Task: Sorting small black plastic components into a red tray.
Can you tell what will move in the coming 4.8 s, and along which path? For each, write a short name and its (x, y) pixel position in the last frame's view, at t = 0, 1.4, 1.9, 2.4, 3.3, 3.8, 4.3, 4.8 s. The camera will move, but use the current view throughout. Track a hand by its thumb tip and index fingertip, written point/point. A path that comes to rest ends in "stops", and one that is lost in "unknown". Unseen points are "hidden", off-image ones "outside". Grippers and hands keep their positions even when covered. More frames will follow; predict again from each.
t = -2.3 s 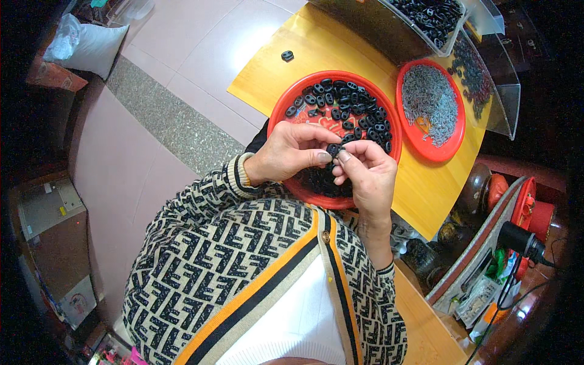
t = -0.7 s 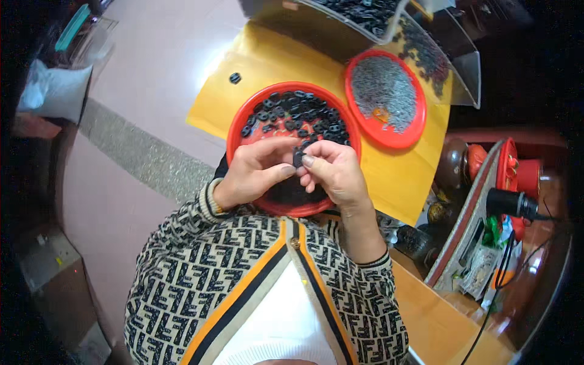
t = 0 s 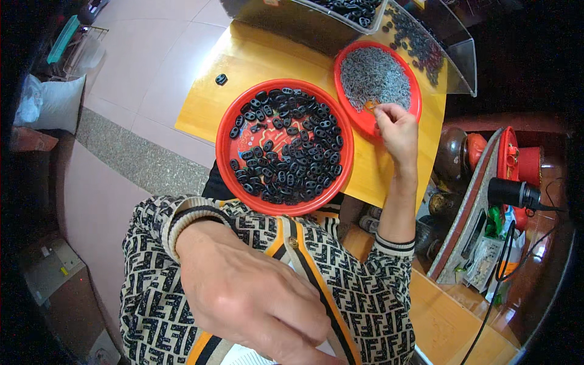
left hand: (279, 360)/(310, 357) (240, 160)/(244, 148) (324, 118)/(329, 111) (343, 101)/(346, 99) (356, 100)/(362, 97) (364, 99)/(367, 96) (361, 99)/(362, 99) (351, 95)/(350, 95)
right hand: (377, 109)/(375, 110) (319, 141)/(315, 141) (309, 163)/(305, 158) (278, 176)/(277, 170) (281, 172)/(276, 161) (276, 179)/(271, 167) (273, 179)/(269, 165) (318, 152)/(309, 153)

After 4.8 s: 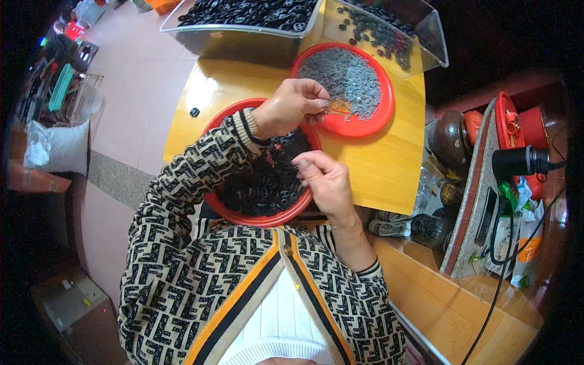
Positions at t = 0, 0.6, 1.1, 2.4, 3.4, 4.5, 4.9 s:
black cord lock plunger: hidden (286, 157) (264, 153) (267, 156) (278, 158) (293, 164) (293, 164)
small metal spring: (331, 100) (262, 152) (261, 153) (266, 162) (274, 165) hidden hidden
left hand: (327, 101)/(326, 101) (253, 150)/(254, 146) (254, 154)/(254, 147) (262, 164)/(261, 154) (273, 169)/(272, 153) (257, 146)/(263, 136) (268, 147)/(266, 140)
right hand: (302, 160)/(295, 163) (289, 157)/(286, 153) (268, 155)/(266, 153) (272, 158)/(269, 156) (282, 160)/(280, 161) (296, 165)/(293, 166) (296, 165)/(295, 166)

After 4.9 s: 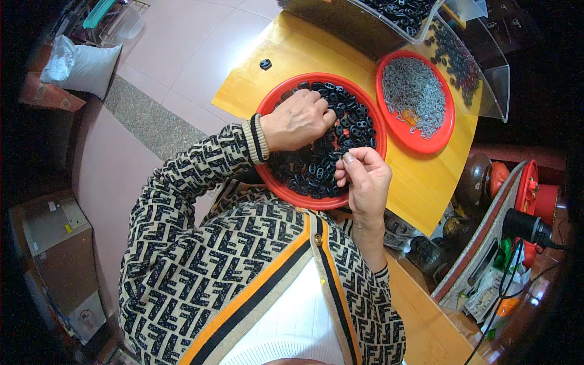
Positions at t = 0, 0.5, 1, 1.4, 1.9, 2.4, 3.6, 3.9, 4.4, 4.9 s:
black cord lock plunger: (345, 152) (335, 139) (331, 139) (331, 139) (329, 139) hidden hidden hidden hidden hidden
black two-hole cord lock housing: hidden (317, 142) (314, 141) (317, 141) (321, 143) (321, 143) (330, 164) (330, 165) (343, 154) (339, 173)
left hand: (320, 126)/(320, 118) (315, 148)/(322, 132) (311, 147)/(318, 132) (313, 148)/(319, 131) (317, 149)/(325, 135) (316, 148)/(324, 134) (321, 169)/(334, 158) (321, 170)/(334, 159) (337, 161)/(348, 146) (330, 179)/(346, 168)
right hand: (348, 155)/(345, 154) (338, 141)/(336, 140) (334, 142)/(332, 142) (334, 144)/(334, 145) (331, 143)/(330, 147) (329, 143)/(328, 148) (335, 167)/(330, 170) (336, 167)/(331, 171) (350, 155)/(346, 157) (344, 178)/(338, 170)

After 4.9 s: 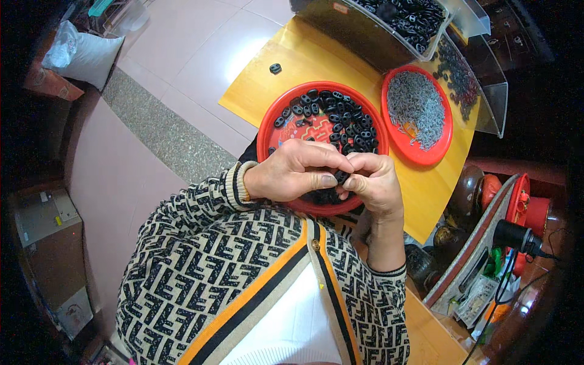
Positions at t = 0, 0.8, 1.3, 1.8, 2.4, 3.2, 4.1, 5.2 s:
black two-hole cord lock housing: (342, 177) (334, 161) (334, 156) (328, 145) (321, 131) (321, 140) (320, 141) (319, 153)
left hand: (333, 182)/(349, 172) (328, 169)/(346, 156) (326, 161)/(345, 149) (323, 163)/(341, 151) (312, 134)/(325, 120) (316, 145)/(327, 133) (318, 146)/(325, 134) (314, 155)/(324, 140)
right hand: (346, 182)/(340, 174) (342, 164)/(331, 156) (345, 159)/(324, 147) (334, 153)/(320, 145) (333, 130)/(317, 132) (329, 138)/(323, 143) (331, 141)/(326, 149) (323, 155)/(328, 147)

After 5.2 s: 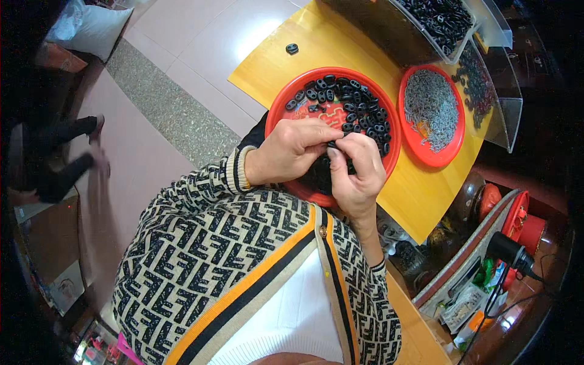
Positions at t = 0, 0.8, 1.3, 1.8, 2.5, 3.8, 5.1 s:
left hand: (327, 147)/(339, 133) (329, 157)/(339, 142) (328, 160)/(341, 146) (331, 156)/(345, 142) (310, 140)/(317, 126) (322, 156)/(334, 146) (328, 149)/(332, 150)
right hand: (337, 148)/(343, 141) (347, 148)/(332, 142) (348, 155)/(335, 144) (348, 153)/(339, 142) (471, 119)/(466, 118) (399, 156)/(397, 157) (355, 147)/(354, 147)

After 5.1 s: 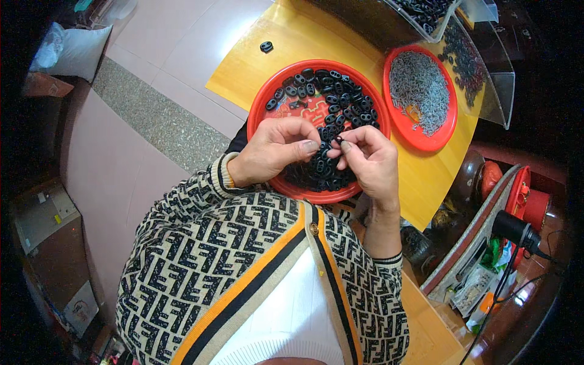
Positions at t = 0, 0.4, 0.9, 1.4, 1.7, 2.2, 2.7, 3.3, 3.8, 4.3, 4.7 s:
black cord lock plunger: (339, 140) (327, 146) (323, 146) (323, 146) (324, 145) (324, 148) (354, 146) (352, 152) (332, 144) stops
small metal spring: hidden (322, 149) (319, 144) (318, 144) (326, 143) (339, 141) (350, 140) (347, 150) (329, 141) (327, 138) (323, 142)
black two-hole cord lock housing: hidden hidden hidden hidden hidden hidden hidden hidden (323, 140) (319, 141) (309, 132)
left hand: (314, 146)/(318, 147) (317, 150)/(320, 153) (314, 141)/(317, 140) (313, 140)/(317, 141) (314, 141)/(318, 142) (317, 148)/(321, 146) (326, 124)/(333, 122) (322, 123)/(326, 118) (317, 136)/(327, 132) (315, 145)/(327, 131) (306, 124)/(315, 126)
right hand: (343, 141)/(342, 140) (326, 152)/(329, 143) (331, 150)/(330, 139) (324, 153)/(326, 139) (322, 151)/(324, 138) (324, 153)/(322, 144) (358, 152)/(359, 142) (353, 157)/(351, 147) (339, 147)/(333, 137) (339, 143)/(332, 135) (333, 145)/(330, 136)

